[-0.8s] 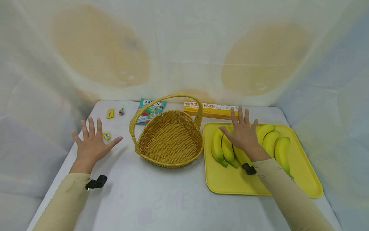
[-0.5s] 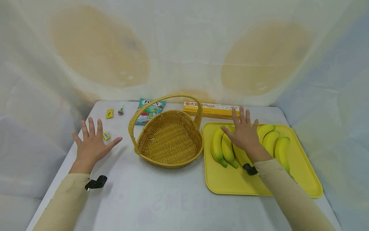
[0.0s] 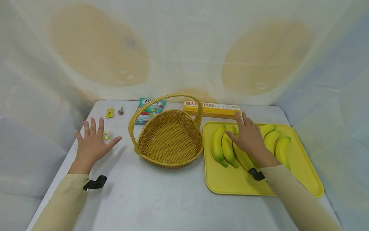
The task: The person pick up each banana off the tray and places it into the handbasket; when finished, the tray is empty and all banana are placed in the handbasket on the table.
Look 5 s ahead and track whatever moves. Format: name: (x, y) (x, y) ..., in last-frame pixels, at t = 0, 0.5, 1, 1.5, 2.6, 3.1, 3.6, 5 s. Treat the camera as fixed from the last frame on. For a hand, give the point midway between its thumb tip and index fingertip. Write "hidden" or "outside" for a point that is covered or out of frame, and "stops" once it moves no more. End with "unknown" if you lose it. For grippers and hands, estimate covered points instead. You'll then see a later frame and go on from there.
yellow banana: (282, 152) (282, 152) (282, 152) (279, 150) (204, 141) (170, 133) (157, 147) (158, 150)
left hand: (112, 128) (119, 127) (130, 129) (135, 130) stops
right hand: (233, 122) (253, 132) (281, 144) (282, 144) (209, 146) (172, 134) (156, 145) (245, 136)

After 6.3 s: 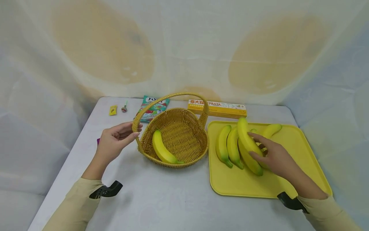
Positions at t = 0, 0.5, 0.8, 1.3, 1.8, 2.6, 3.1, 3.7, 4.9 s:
yellow banana: (247, 141) (203, 141) (182, 134) (171, 143) (173, 147) stops
yellow banana: (268, 133) (268, 133) (268, 133) (268, 133) (268, 133) (268, 133) (265, 135) (262, 129) (182, 131)
right hand: (249, 143) (209, 146) (185, 137) (174, 144) (178, 143) (251, 133) (266, 132) (264, 133) (189, 135)

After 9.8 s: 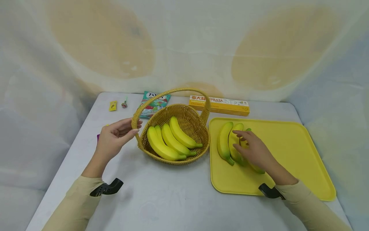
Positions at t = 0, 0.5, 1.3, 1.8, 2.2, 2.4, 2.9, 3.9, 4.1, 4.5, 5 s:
yellow banana: (245, 142) (249, 147) (213, 141) (177, 132) (166, 135) (165, 136) (175, 139) stops
yellow banana: (234, 143) (234, 143) (234, 143) (234, 143) (234, 143) (234, 143) (234, 143) (233, 139) (232, 139) (234, 137) (217, 142)
right hand: (234, 139) (246, 142) (215, 141) (180, 134) (169, 137) (167, 138) (184, 137) (235, 135) (235, 136) (236, 137) (219, 142)

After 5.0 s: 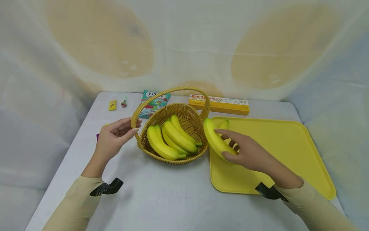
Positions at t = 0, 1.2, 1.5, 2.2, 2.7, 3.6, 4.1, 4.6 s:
yellow banana: (216, 141) (172, 126) (173, 127) (179, 126) stops
yellow banana: (224, 126) (224, 126) (224, 126) (224, 126) (220, 139) (230, 135) (214, 137) (190, 124)
right hand: (219, 142) (178, 129) (178, 130) (213, 128) (220, 138) (230, 139) (215, 140) (191, 122)

